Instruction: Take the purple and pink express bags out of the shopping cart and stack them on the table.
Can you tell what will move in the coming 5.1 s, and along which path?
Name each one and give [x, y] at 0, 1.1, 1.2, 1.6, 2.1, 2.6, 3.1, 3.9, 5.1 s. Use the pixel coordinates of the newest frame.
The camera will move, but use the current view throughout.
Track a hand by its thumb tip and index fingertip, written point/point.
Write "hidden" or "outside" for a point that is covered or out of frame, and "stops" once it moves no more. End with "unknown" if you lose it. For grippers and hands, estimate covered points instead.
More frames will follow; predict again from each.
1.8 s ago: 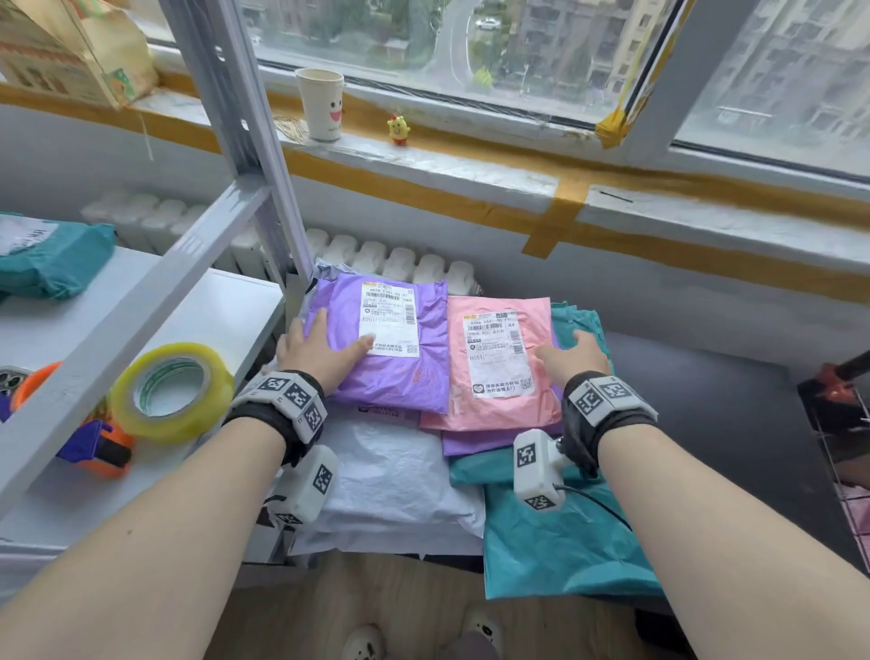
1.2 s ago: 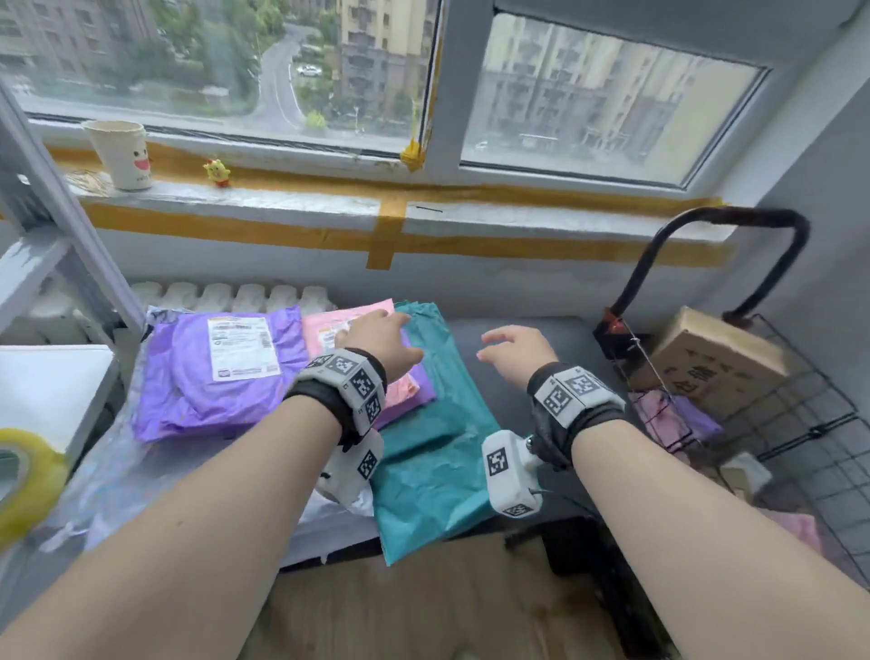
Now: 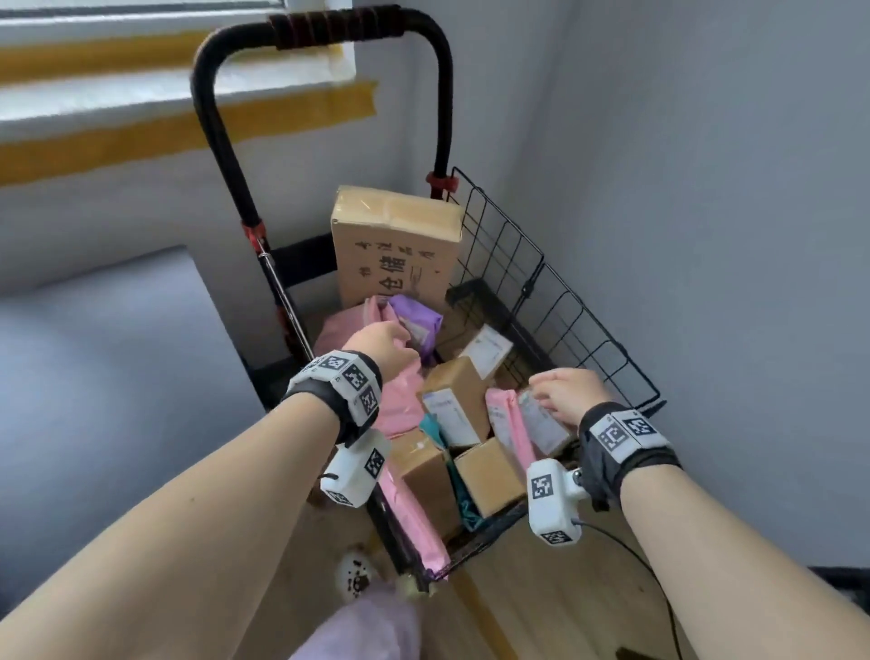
teal express bag: [451, 469] [451, 469] [440, 471] [442, 400] [467, 304] [370, 286] outside outside outside
left hand: [415, 354]/[409, 343] [400, 418]/[399, 420] [400, 418]/[401, 419] [399, 370]/[396, 358] [451, 285]/[411, 260] [323, 212]/[282, 223] outside outside outside
right hand: [533, 390]/[521, 388] [430, 424]/[428, 421] [429, 421]/[429, 419] [439, 336]/[444, 339] [480, 224]/[475, 228] [371, 263]/[358, 250] outside outside outside

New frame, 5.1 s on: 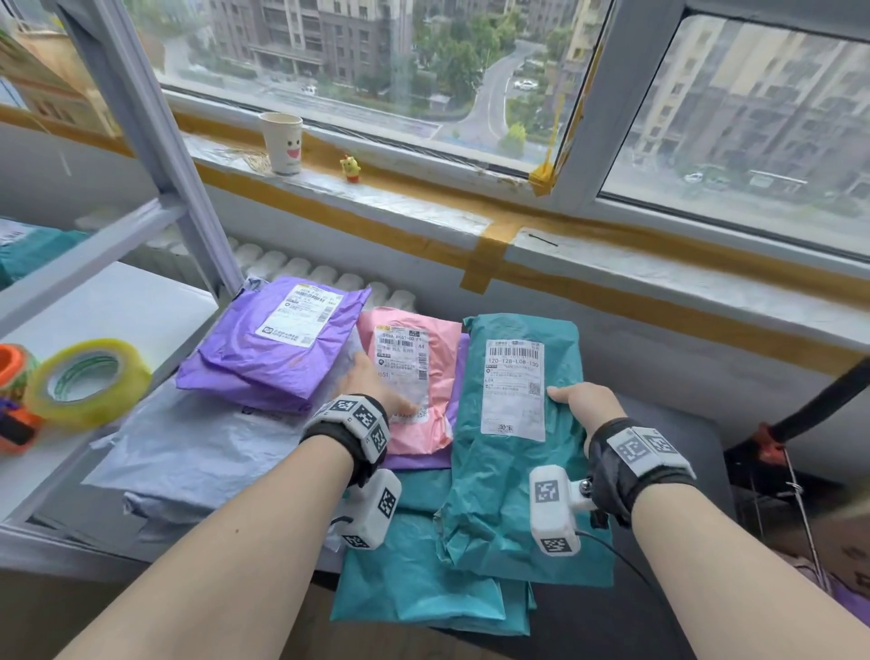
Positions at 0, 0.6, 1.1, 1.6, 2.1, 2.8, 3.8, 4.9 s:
pair of flat pink and purple express bags: [408, 378] [427, 386] [377, 324] [240, 397] [227, 401] stops
teal express bag: [519, 435] [529, 451] [523, 389] [426, 422] [430, 439] [436, 442] [419, 423] [419, 423]
left hand: [413, 410]/[354, 350] [412, 391]/[391, 375] [352, 336]/[345, 325] [210, 410]/[155, 359] [352, 366]/[342, 327] [434, 370]/[396, 367] [618, 491]/[618, 438] outside
right hand: [541, 392]/[546, 397] [560, 404]/[565, 410] [566, 347]/[573, 352] [465, 371]/[473, 376] [462, 403]/[478, 398] [467, 392]/[476, 420] [717, 549]/[717, 507] outside

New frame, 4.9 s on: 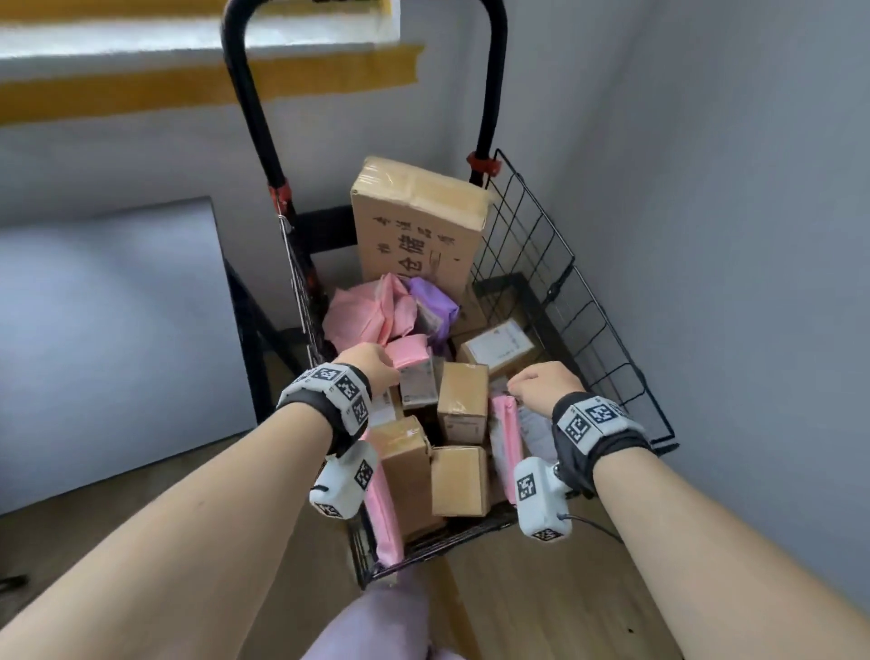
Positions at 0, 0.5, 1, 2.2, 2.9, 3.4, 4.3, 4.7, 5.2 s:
pink express bag with yellow-marked label: [381, 506] [430, 445] [465, 400] [437, 382] [418, 287] [84, 308] outside outside outside
pink express bag with barcode label: [506, 442] [506, 442] hidden [508, 436] [509, 325] [253, 315] outside outside outside
right hand: [511, 385]/[509, 387] [487, 405]/[491, 406] [487, 373]/[483, 384] [486, 413]/[508, 411] [523, 294]/[518, 293] [264, 236]/[259, 231] outside outside outside

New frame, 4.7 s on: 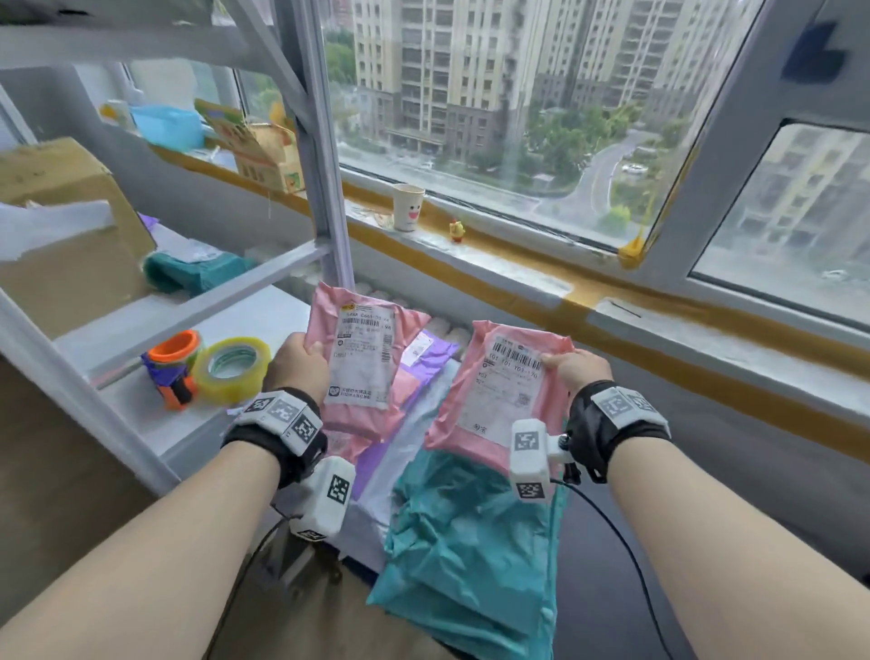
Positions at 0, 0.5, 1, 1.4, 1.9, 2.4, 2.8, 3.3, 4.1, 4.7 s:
pink express bag with yellow-marked label: [362, 359] [410, 355] [388, 333] [349, 391] [352, 401] [330, 429] [330, 429] [339, 409] [312, 363] [312, 363]
pink express bag with barcode label: [499, 395] [510, 432] [488, 432] [499, 364] [454, 314] [407, 382] [402, 381] [450, 349] [440, 351] [433, 355]
left hand: [312, 343]/[310, 352] [368, 334]/[368, 346] [347, 315]/[348, 322] [312, 359]/[307, 372] [330, 370]/[311, 369] [294, 341]/[285, 366] [328, 413]/[309, 356] [322, 405]/[317, 365] [340, 396]/[329, 341] [338, 365]/[328, 340]
right hand: [542, 356]/[549, 351] [541, 390]/[548, 378] [536, 413]/[533, 404] [523, 357]/[508, 345] [476, 315]/[468, 302] [431, 366]/[424, 370] [393, 371]/[418, 371] [454, 343]/[461, 328] [456, 330]/[466, 309] [443, 346]/[443, 332]

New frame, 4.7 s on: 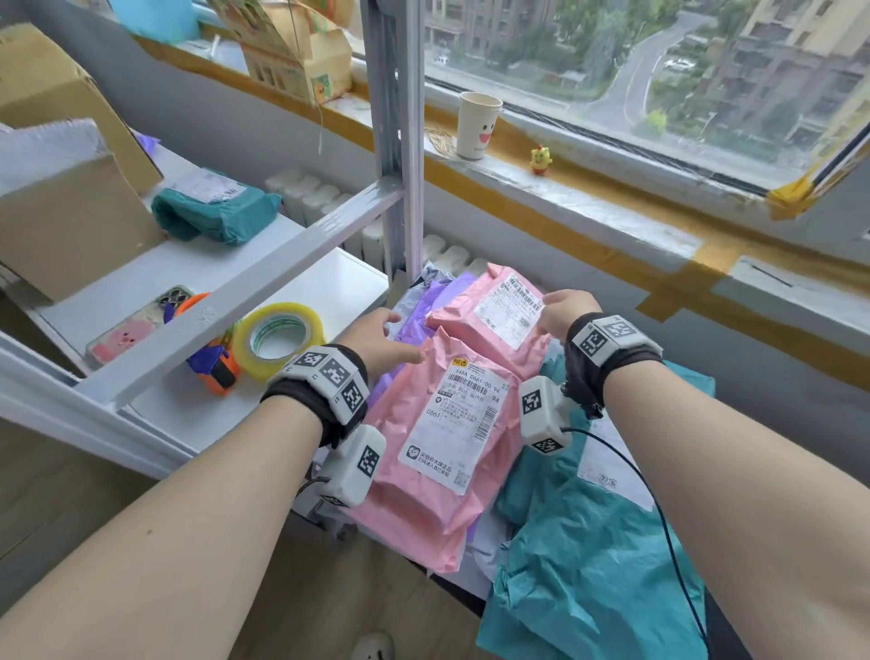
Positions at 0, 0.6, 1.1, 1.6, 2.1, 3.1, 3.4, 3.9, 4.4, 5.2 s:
left hand: [420, 354]/[400, 317] [613, 374]/[615, 329] outside outside outside outside outside outside outside outside
right hand: [546, 327]/[539, 304] [726, 432]/[692, 392] outside outside outside outside outside outside outside outside

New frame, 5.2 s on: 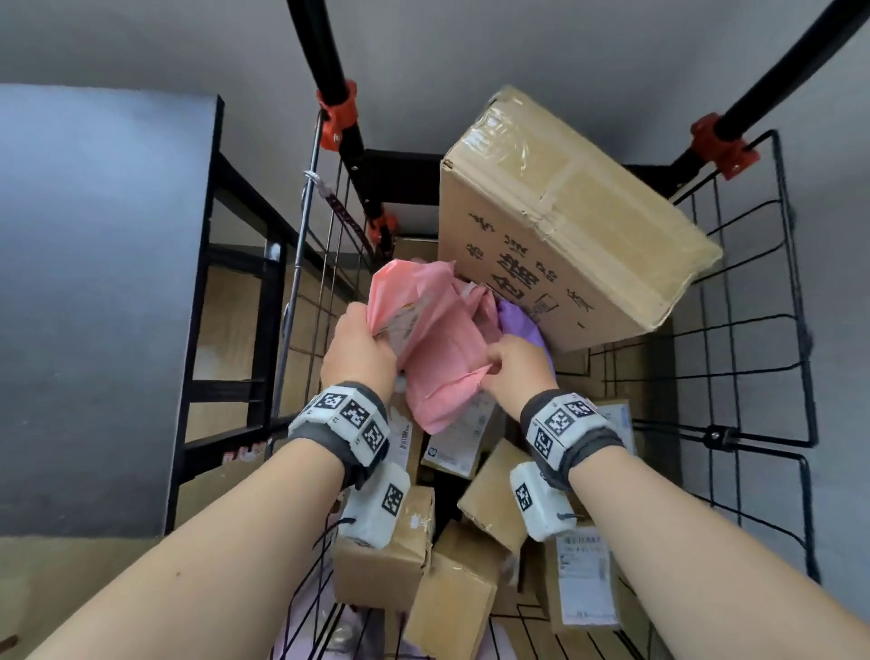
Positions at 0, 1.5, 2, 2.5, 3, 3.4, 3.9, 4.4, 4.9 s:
flat pink express bag with yellow-marked label: [401, 306] outside hidden outside outside outside outside outside outside
small plump pink express bag: [449, 361] outside hidden outside outside outside outside outside outside
left hand: [375, 331]/[377, 324] outside unknown
right hand: [483, 377]/[471, 369] outside unknown

